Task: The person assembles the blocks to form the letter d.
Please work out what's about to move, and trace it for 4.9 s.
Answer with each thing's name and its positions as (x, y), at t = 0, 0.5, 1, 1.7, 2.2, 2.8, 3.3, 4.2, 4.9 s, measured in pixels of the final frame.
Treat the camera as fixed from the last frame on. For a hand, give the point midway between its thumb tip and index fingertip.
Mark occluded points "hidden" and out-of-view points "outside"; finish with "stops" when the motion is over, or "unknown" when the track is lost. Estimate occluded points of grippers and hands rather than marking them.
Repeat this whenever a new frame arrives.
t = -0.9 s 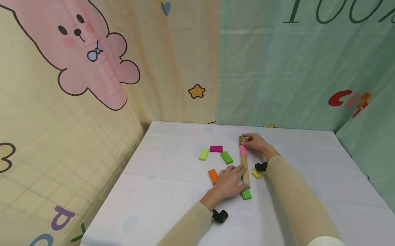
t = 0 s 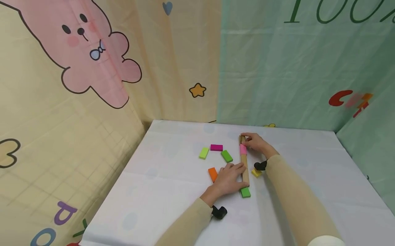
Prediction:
left hand: (247, 177) (243, 171) (233, 158) (225, 151) (227, 156) (228, 158) (229, 157) (232, 154) (233, 153)
right hand: (241, 139) (245, 135) (246, 142) (244, 161) (243, 173) stops

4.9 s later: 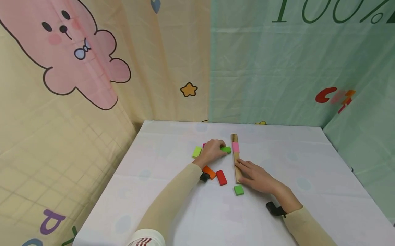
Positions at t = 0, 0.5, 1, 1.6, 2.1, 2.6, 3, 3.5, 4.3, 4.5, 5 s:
left hand: (226, 151) (226, 152) (225, 152) (225, 152) (225, 150) (219, 145) (215, 144) (207, 144) stops

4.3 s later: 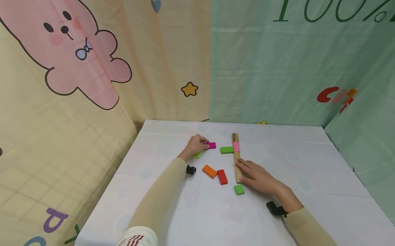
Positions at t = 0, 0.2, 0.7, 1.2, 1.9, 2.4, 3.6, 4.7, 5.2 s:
magenta block: (210, 146) (210, 146) (211, 146) (211, 147) (213, 147) (213, 148) (215, 152) stops
left hand: (209, 145) (208, 145) (209, 146) (209, 146) (211, 146) (210, 147) (213, 151) stops

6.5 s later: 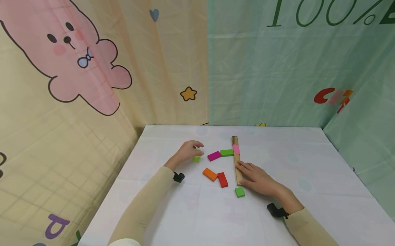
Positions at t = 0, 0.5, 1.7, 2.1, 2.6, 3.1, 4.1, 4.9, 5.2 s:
lime green block: (196, 159) (196, 159) (197, 156) (198, 155) (199, 155) (201, 157) (204, 161) stops
left hand: (202, 151) (196, 152) (197, 155) (197, 155) (198, 154) (199, 155) (203, 160) (205, 163) (205, 163)

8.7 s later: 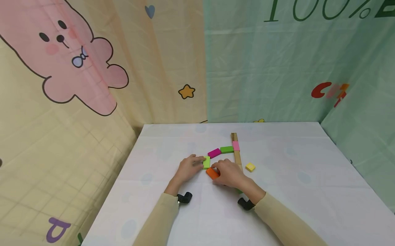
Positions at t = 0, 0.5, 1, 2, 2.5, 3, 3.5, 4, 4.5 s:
right hand: (211, 176) (213, 175) (211, 177) (208, 180) (208, 177) (215, 171) (221, 178) (222, 181) (222, 181)

